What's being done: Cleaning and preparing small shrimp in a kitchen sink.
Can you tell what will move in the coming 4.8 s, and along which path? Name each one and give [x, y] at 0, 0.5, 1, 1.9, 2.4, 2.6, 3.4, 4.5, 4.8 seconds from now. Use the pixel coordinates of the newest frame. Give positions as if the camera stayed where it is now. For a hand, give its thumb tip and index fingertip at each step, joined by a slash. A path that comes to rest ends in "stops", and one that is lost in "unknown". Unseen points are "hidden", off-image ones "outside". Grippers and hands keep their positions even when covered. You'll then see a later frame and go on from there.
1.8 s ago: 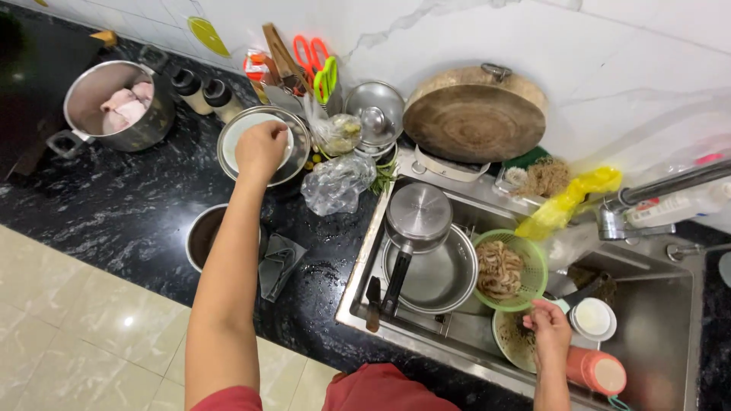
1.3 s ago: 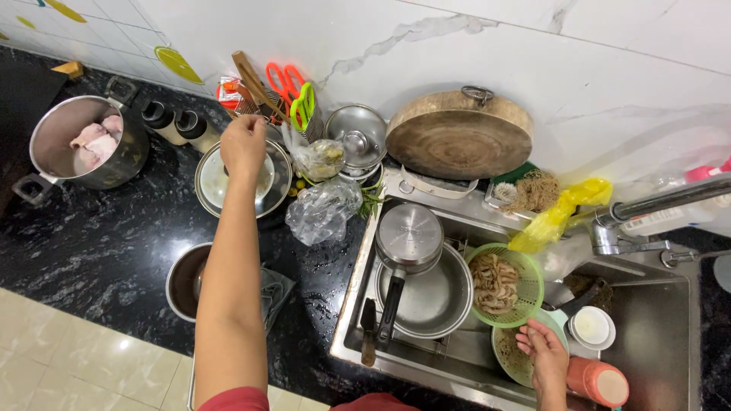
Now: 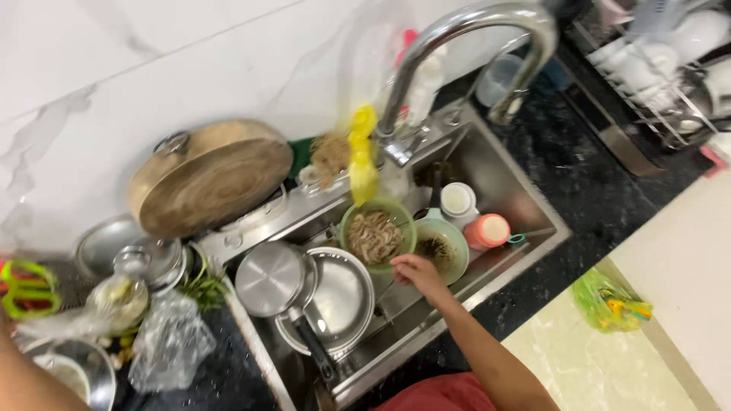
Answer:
orange-handled kitchen scissors: hidden hidden hidden [560, 224] [581, 187] [577, 183] hidden hidden hidden
right hand: [401, 265]/[394, 263] [419, 259]/[407, 264] [394, 266]/[382, 277] [553, 216]/[533, 208] [581, 192]/[580, 177] [577, 187]/[578, 174] [443, 236]/[435, 225] [343, 316]/[330, 305] [386, 295]/[376, 283]

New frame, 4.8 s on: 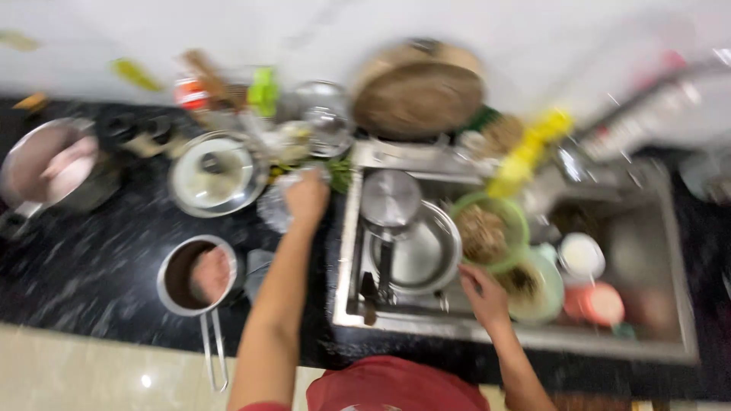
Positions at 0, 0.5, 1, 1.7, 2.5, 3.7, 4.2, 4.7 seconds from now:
crumpled clear plastic bag: [284, 200] [292, 193] [471, 228] [496, 239] [464, 251] [454, 261] [438, 274] [444, 268]
left hand: [322, 185]/[315, 175] [285, 173]/[280, 169] [456, 225]/[457, 216] [477, 239]/[482, 227] [453, 263]/[453, 258] [446, 275]/[444, 257] [435, 287]/[432, 268] [437, 282]/[438, 267]
right hand: [462, 279]/[460, 265] [545, 289]/[543, 278] [585, 169]/[590, 148] [592, 231]/[589, 215] [563, 264]/[558, 256] [563, 257]/[551, 248] [544, 252]/[537, 250] [560, 252]/[552, 252]

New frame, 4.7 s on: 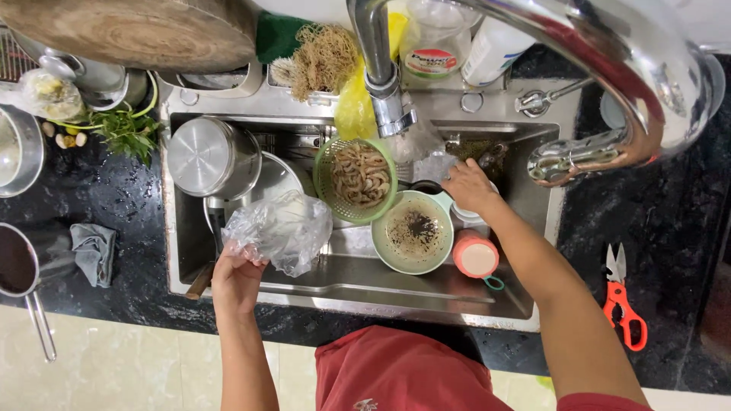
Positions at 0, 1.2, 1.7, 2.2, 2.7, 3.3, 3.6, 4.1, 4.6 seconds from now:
crumpled clear plastic bag: [280, 231] [314, 222] [368, 190] [375, 201] [298, 149] [273, 220] [267, 243] [307, 226] [374, 183]
mint green frying pan: [411, 232] [451, 213] [475, 195] [472, 185] [462, 187] [402, 208] [399, 224] [449, 222] [470, 194]
chrome faucet lever: [403, 121] [403, 121] [399, 124] [401, 126] [398, 99] [399, 114] stops
left hand: [241, 260]/[245, 242] [301, 178]/[304, 146] [382, 147]/[401, 114] [400, 159]/[398, 124] [395, 124]/[391, 102] [274, 180]/[270, 151] [260, 206]/[257, 180] [307, 192]/[303, 155] [392, 149]/[400, 112]
right hand: [455, 189]/[449, 188] [530, 262]/[530, 233] [519, 272]/[535, 248] [499, 260]/[516, 240] [485, 265]/[504, 245] [436, 294]/[446, 268] [435, 307]/[436, 307] [475, 287]/[442, 301] [478, 247]/[447, 258]

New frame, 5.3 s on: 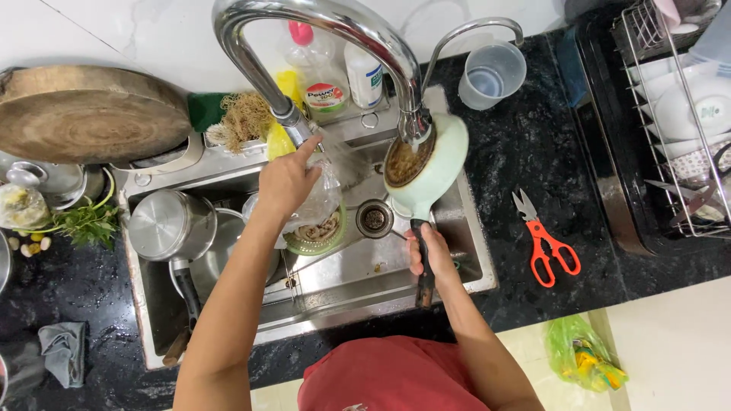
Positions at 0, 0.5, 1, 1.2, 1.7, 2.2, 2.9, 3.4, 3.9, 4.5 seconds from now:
crumpled clear plastic bag: [314, 200] [319, 196] [319, 197] [319, 196] [320, 193] [322, 190] [317, 173] [285, 226] [261, 272] [269, 282]
mint green frying pan: [426, 163] [447, 136] [455, 132] [450, 139] [431, 152] [397, 189] [406, 170] [396, 215] [375, 230] [399, 244]
left hand: [318, 170]/[318, 136] [318, 168]/[317, 137] [322, 166]/[320, 139] [322, 167]/[321, 140] [323, 166]/[321, 139] [328, 161]/[321, 140] [321, 146]/[312, 132] [282, 195]/[275, 179] [250, 241]/[247, 227] [251, 257]/[247, 244]
right hand: [424, 223]/[407, 236] [418, 208]/[403, 213] [422, 202]/[401, 202] [430, 202]/[403, 205] [432, 211]/[404, 218] [417, 262]/[419, 254] [449, 241]/[458, 213] [467, 262]/[461, 233] [456, 252]/[444, 229] [489, 249]/[495, 242]

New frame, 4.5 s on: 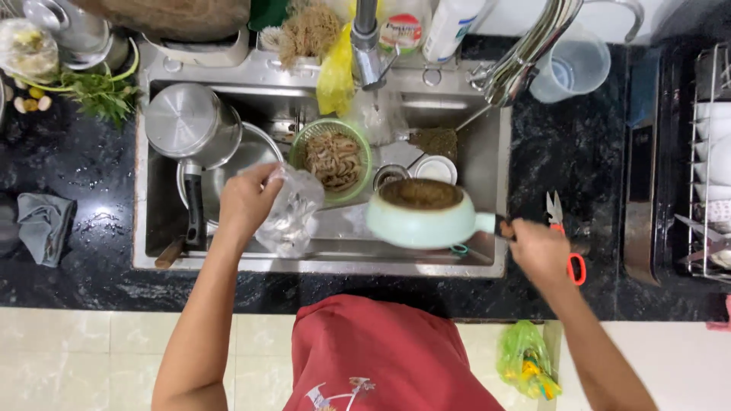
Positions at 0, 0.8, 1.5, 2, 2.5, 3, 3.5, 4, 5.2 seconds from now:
crumpled clear plastic bag: [290, 210] [305, 224] [318, 223] [329, 226] [367, 228] [364, 230] [359, 229] [368, 227] [356, 237]
mint green frying pan: [420, 212] [410, 227] [484, 186] [537, 183] [558, 186] [494, 207] [523, 191] [542, 203] [546, 201]
left hand: [279, 179]/[276, 165] [288, 202]/[288, 187] [304, 210]/[301, 182] [316, 212]/[315, 181] [343, 223]/[344, 201] [350, 225]/[346, 211] [342, 222]/[339, 212] [347, 213]/[347, 218] [328, 224]/[337, 203]
right hand: [509, 239]/[519, 234] [498, 244]/[503, 239] [511, 266]/[526, 260] [534, 269]/[538, 264] [570, 275]/[571, 266] [561, 275]/[583, 249] [550, 279]/[573, 256] [560, 284]/[579, 268] [367, 239]/[374, 240]

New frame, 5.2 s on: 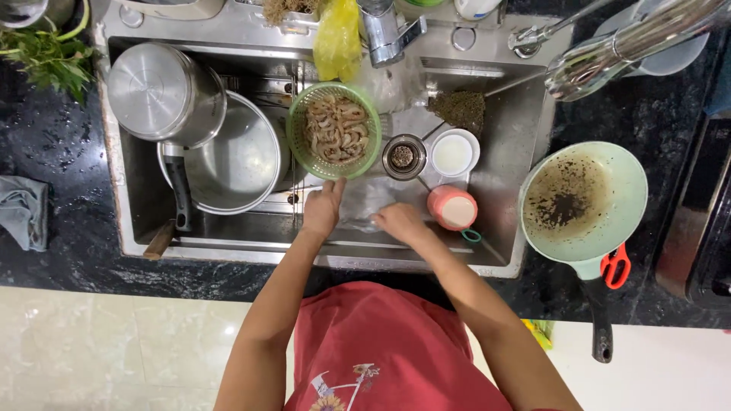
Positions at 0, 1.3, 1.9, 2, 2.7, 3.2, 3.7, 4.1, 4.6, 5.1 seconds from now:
single small raw shrimp: hidden hidden hidden hidden [335, 171] [359, 203] [363, 209] [350, 208] [358, 212] [364, 205]
left hand: [331, 202]/[341, 178] [340, 180]/[336, 172] [336, 129]/[339, 127] [337, 127]/[337, 126] [337, 173]/[339, 164] [356, 208]/[355, 200] [358, 212]/[355, 207] [347, 213]/[351, 201] [357, 213]/[355, 208] [363, 206]/[361, 204]
right hand: [373, 219]/[380, 219] [390, 213]/[389, 209] [393, 199]/[389, 191] [394, 197]/[390, 188] [368, 180]/[367, 159] [366, 210]/[369, 204] [373, 203]/[377, 201] [377, 215]/[376, 208] [363, 218]/[363, 209] [370, 207]/[370, 203]

